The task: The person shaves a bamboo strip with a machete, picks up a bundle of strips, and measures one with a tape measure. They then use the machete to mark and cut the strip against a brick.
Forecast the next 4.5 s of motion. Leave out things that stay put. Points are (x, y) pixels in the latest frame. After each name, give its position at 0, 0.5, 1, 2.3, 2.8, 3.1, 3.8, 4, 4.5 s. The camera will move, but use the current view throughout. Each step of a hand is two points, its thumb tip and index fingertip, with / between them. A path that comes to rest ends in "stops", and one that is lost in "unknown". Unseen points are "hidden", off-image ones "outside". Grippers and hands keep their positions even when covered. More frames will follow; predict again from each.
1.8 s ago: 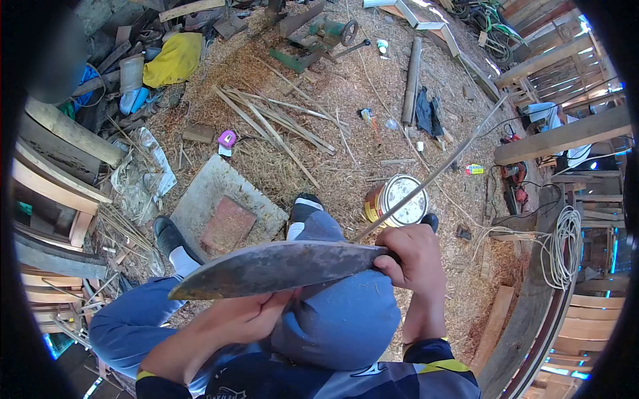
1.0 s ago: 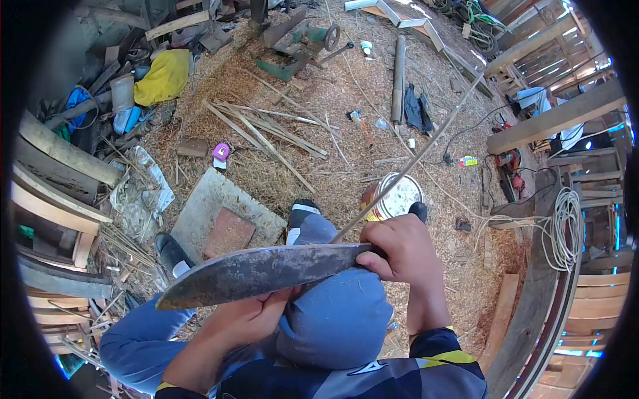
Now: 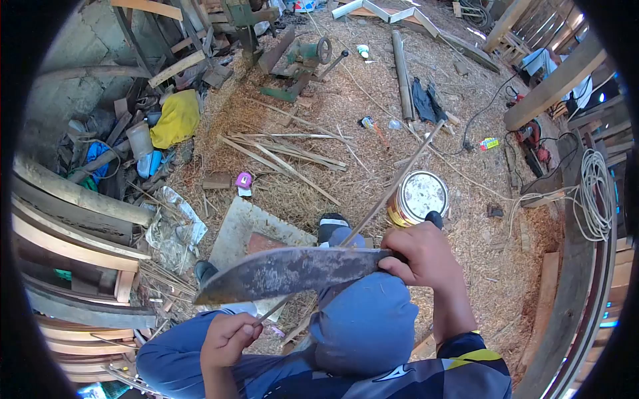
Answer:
machete with dark handle: (298, 270) (286, 260) (288, 258) (287, 257) (289, 259) (289, 265) (289, 279) (293, 277) (288, 274)
thin bamboo strip: (365, 221) (391, 178) (384, 179) (368, 162) (391, 163) (406, 172) (406, 179) (403, 178) (406, 185)
left hand: (250, 324)/(259, 334) (315, 269)/(313, 259) (309, 274)/(316, 256) (305, 255)/(313, 247) (316, 269)/(320, 255) (321, 279)/(327, 269) (320, 284)/(324, 281) (312, 295)/(318, 295) (306, 297)/(311, 293)

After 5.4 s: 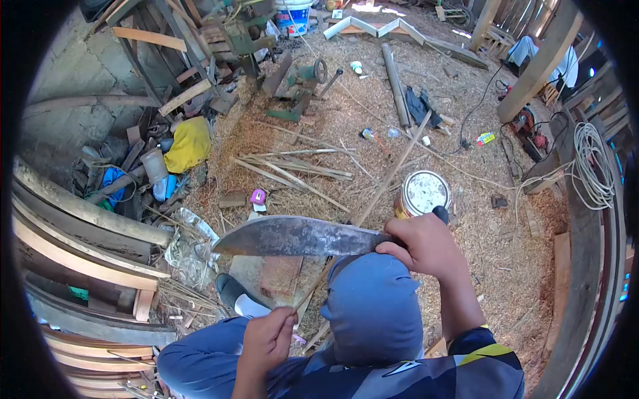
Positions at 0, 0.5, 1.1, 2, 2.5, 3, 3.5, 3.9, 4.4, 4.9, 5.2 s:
machete with dark handle: (305, 237) (390, 177) (358, 205) (229, 314) (215, 317) (221, 317) (230, 309) (227, 314) (245, 305) (239, 311) (247, 307)
thin bamboo strip: (367, 211) (289, 273) (230, 314) (207, 323) (214, 320) (221, 320) (224, 322) (227, 319) stops
left hand: (292, 318)/(295, 318) (248, 350)/(253, 351) (220, 331)/(218, 326) (201, 328)/(197, 320) (209, 330)/(205, 331) (217, 331)/(213, 334) (220, 332)/(215, 333) stops
right hand: (375, 249)/(398, 241) (430, 222)/(436, 228) (414, 241)/(442, 235) (251, 334)/(261, 333) (244, 337)/(257, 336) (250, 333)/(262, 332) (258, 326)/(273, 325) (260, 330)/(276, 328) (268, 320)/(284, 318) (262, 325)/(279, 323) (271, 322)/(287, 320)

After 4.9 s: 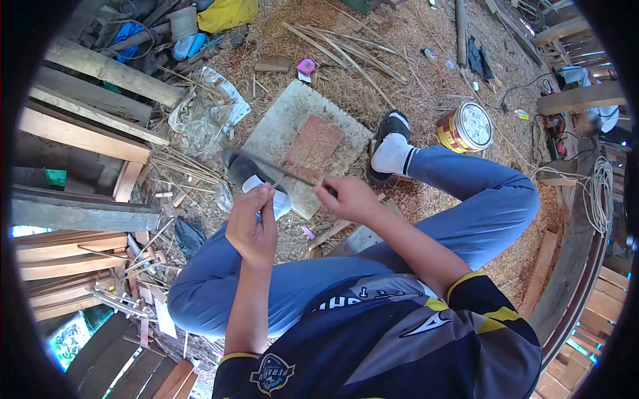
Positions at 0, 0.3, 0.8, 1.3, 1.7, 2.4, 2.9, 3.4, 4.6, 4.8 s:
machete with dark handle: (283, 172) (289, 169) (265, 176) (289, 171) (256, 180) (279, 167) (268, 169) (246, 170) (294, 152) (319, 139)
thin bamboo strip: (286, 174) (286, 175) (285, 174) (284, 172) (285, 169) (281, 171) (278, 170) (292, 165) (291, 164) (272, 158)
left hand: (270, 193)/(266, 193) (267, 194)/(266, 192) (266, 192)/(264, 192) (256, 192)/(254, 193) (256, 191)/(253, 192) (253, 190)/(248, 188) (254, 190)/(253, 183) (263, 191)/(261, 187) (263, 186)/(261, 182) (234, 183)/(227, 180)
right hand: (313, 192)/(328, 196) (320, 192)/(334, 196) (312, 202)/(325, 203) (320, 194)/(332, 197) (310, 207)/(321, 207) (319, 191)/(331, 196) (305, 195)/(318, 198) (303, 201)/(313, 203) (321, 179)/(332, 185) (335, 170)/(345, 177)

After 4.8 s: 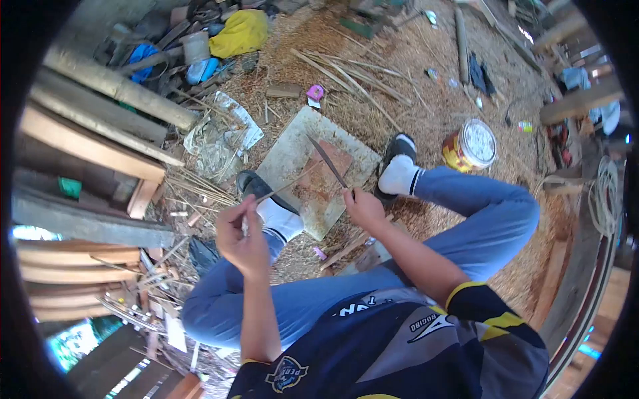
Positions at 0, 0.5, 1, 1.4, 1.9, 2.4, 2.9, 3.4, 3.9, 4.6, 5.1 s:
machete with dark handle: (329, 164) (311, 163) stops
thin bamboo strip: (287, 184) (214, 212) (233, 226) (230, 243) (206, 210) (204, 188) (193, 183) (196, 182) hidden hidden hidden
left hand: (251, 206)/(245, 204) (160, 236)/(161, 232) (169, 227)/(171, 225) (148, 235)/(148, 225) (97, 248)/(104, 232) (111, 245)/(116, 234) (115, 230)/(119, 222) (117, 222)/(121, 215) (117, 211)/(122, 204) (118, 200)/(125, 194) (144, 159)/(151, 158)
right hand: (345, 194)/(355, 200) (336, 178)/(338, 165) (312, 229)/(311, 220) (328, 251)/(327, 240) (275, 236)/(272, 235) (242, 204)/(243, 203) (220, 200)/(221, 198) (222, 201)/(223, 197) (271, 193)/(267, 191) (295, 209)/(292, 206) (310, 199)/(310, 196)

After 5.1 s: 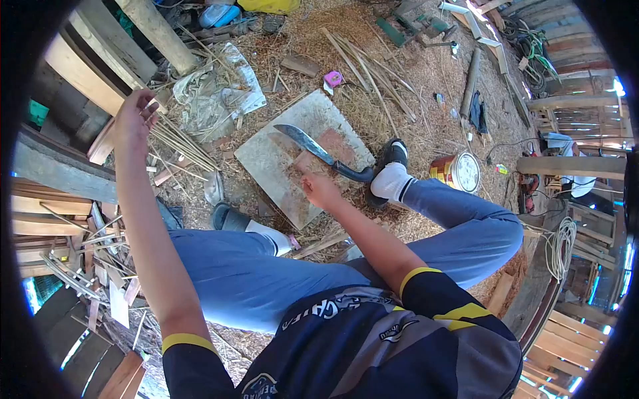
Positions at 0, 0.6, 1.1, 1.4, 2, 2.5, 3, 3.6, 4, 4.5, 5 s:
left hand: (139, 89)/(148, 90) (108, 162)/(115, 161) (165, 174)/(165, 181) (183, 186)/(180, 191) (189, 185)/(186, 182) (194, 173)/(192, 175) (198, 176)/(194, 178) (195, 180)/(192, 182) (191, 185)/(189, 183) (127, 173)/(130, 163) (95, 155)/(100, 151)
right hand: (305, 185)/(305, 182) (262, 185)/(261, 182) (207, 163)/(210, 158) (209, 164)/(209, 160) (213, 164)/(213, 162) (206, 161)/(205, 163) (204, 161)/(203, 160) (201, 165)/(202, 161) (200, 166)/(200, 165) (214, 165)/(212, 164) (214, 166)/(211, 166)

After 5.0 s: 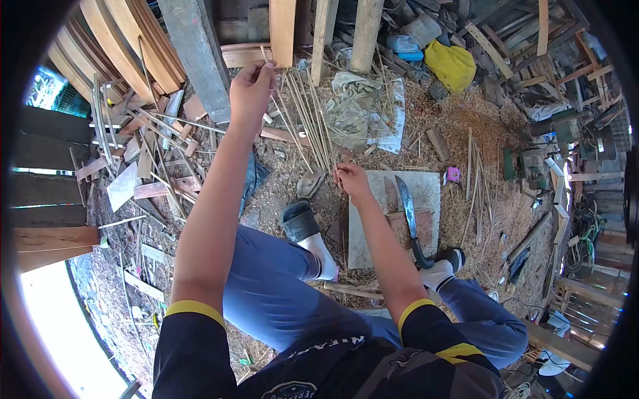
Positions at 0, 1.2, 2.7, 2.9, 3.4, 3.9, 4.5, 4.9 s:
thin bamboo strip: (295, 115) (284, 106) (284, 106) (289, 105) hidden hidden hidden hidden
bundle of thin bamboo strips: (310, 120) (307, 111) (306, 109) stops
left hand: (271, 64)/(275, 65) (263, 63)/(267, 63) (264, 64)/(266, 66) (271, 63)/(273, 65) (269, 65)/(271, 69) (247, 64)/(256, 67) (248, 64)/(256, 65) (251, 65)/(263, 67)
right hand: (336, 170)/(333, 168) (333, 152)/(334, 151) (324, 148)/(327, 149) (323, 145)/(323, 146) (319, 153)/(312, 157) (308, 151)/(321, 136) (319, 150)/(328, 139) (323, 142)/(328, 138)

